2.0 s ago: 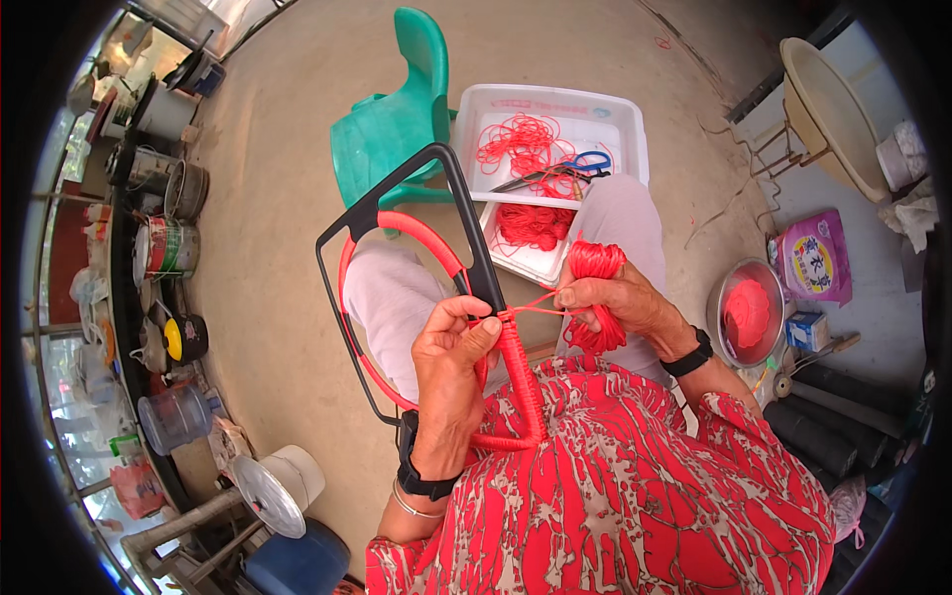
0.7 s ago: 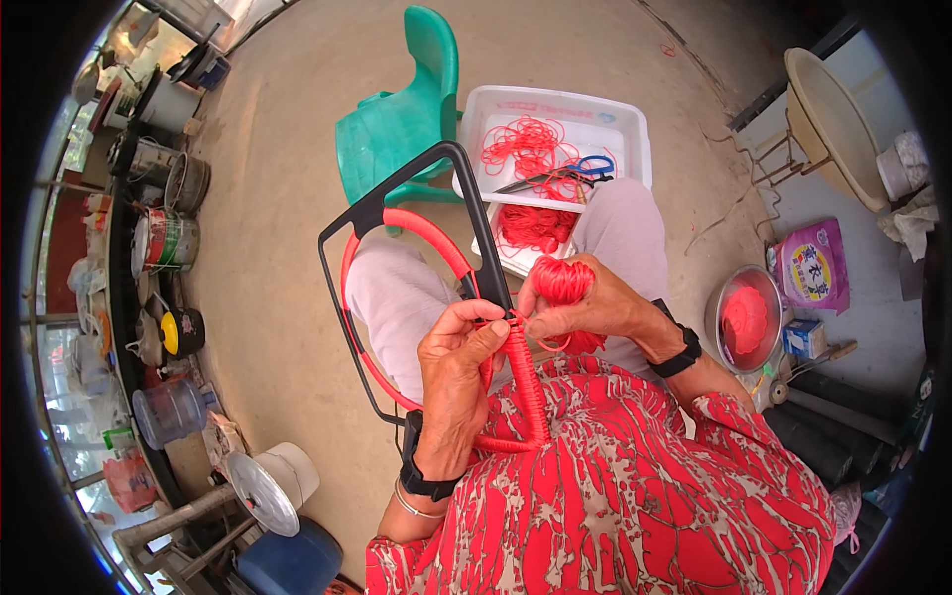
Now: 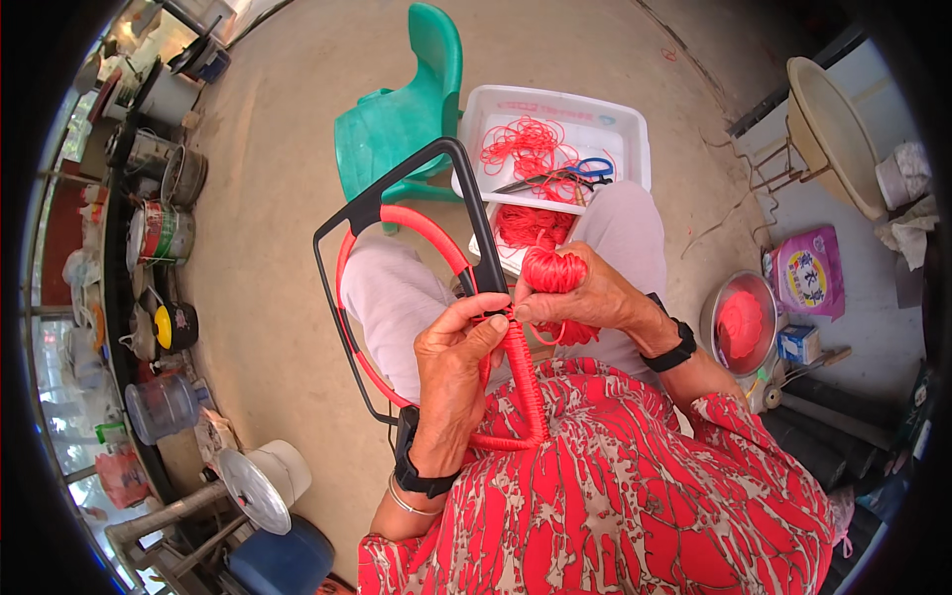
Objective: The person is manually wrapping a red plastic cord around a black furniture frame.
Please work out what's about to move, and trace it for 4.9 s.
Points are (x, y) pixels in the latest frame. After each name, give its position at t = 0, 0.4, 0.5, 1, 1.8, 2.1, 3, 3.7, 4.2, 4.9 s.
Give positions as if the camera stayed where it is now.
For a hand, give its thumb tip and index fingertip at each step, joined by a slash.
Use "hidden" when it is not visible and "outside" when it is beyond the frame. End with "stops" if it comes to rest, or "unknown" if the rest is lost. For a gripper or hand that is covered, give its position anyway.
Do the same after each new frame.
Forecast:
black furniture frame partly wrapped in red cord: (488, 280) (487, 280) (488, 280) (491, 282) (488, 285) (487, 286) (475, 293) (473, 300) (470, 308) (451, 318)
bundle of red plastic cord: (558, 289) (556, 289) (558, 289) (561, 292) (592, 282) (589, 285) (585, 307) (582, 333) (590, 334) (604, 316)
left hand: (505, 319)/(503, 300) (501, 317)/(500, 306) (502, 317)/(501, 307) (489, 312)/(487, 305) (457, 315)/(458, 311) (458, 313)/(458, 311) (451, 332)/(449, 315) (482, 335)/(484, 317) (487, 339)/(490, 323) (469, 348)/(478, 339)
right hand: (520, 316)/(524, 308) (518, 316)/(524, 307) (519, 316)/(525, 307) (522, 316)/(529, 309) (556, 290)/(563, 293) (553, 288)/(560, 294) (552, 318)/(568, 322) (557, 358)/(571, 362) (564, 354)/(585, 364) (568, 332)/(576, 342)

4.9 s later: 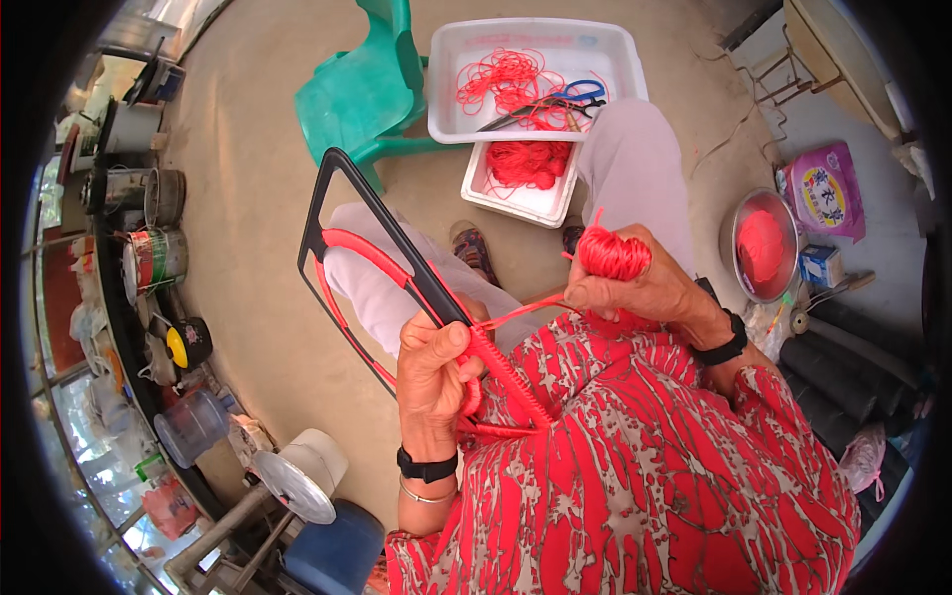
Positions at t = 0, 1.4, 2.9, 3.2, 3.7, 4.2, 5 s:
black furniture frame partly wrapped in red cord: (433, 293) (406, 298) (444, 280) (455, 271) (457, 267) (450, 268) (435, 246)
bundle of red plastic cord: (614, 268) (622, 199) (547, 249) (514, 237) (505, 231) (504, 226) (573, 226)
left hand: (458, 325)/(468, 312) (444, 325)/(457, 321) (461, 318)/(474, 289) (472, 313)/(484, 281) (469, 307)/(488, 281) (461, 306)/(475, 279) (450, 274)/(458, 257)
right hand: (572, 293)/(585, 301) (584, 186)/(569, 182) (501, 278)/(499, 258) (479, 271)/(476, 255) (470, 262)/(483, 256) (466, 254)/(471, 247) (542, 209)/(542, 211)

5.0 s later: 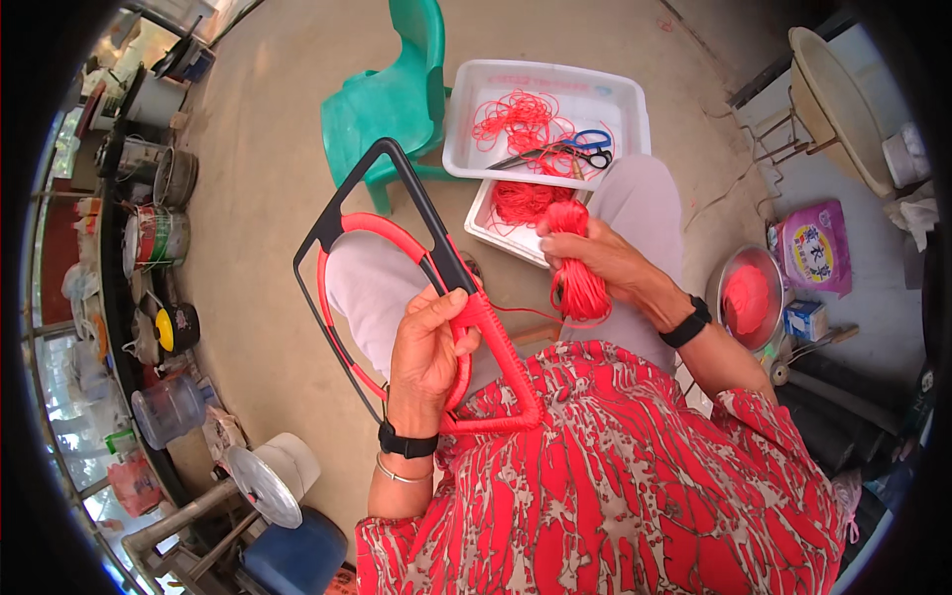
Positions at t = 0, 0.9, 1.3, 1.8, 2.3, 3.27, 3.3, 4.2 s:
black furniture frame partly wrapped in red cord: (448, 266) (461, 282) (470, 286) (489, 285) (513, 319) (521, 316) (521, 318) (523, 292)
bundle of red plastic cord: (573, 263) (707, 93) (689, 86) (561, 109) (419, 304) (457, 216) (458, 215) (487, 267)
left hand: (458, 293)/(467, 279) (471, 311)/(478, 294) (479, 312)/(487, 292) (495, 314)/(503, 302) (503, 306)/(507, 292) (517, 307)/(521, 286) (517, 306)/(520, 285) (526, 310)/(531, 286)
right hand: (546, 245)/(546, 247) (752, 66)/(684, 12) (724, 45)/(661, 17) (577, 149)/(546, 70) (443, 295)/(428, 278) (458, 284)/(462, 277) (458, 283)/(460, 275) (485, 275)/(480, 274)

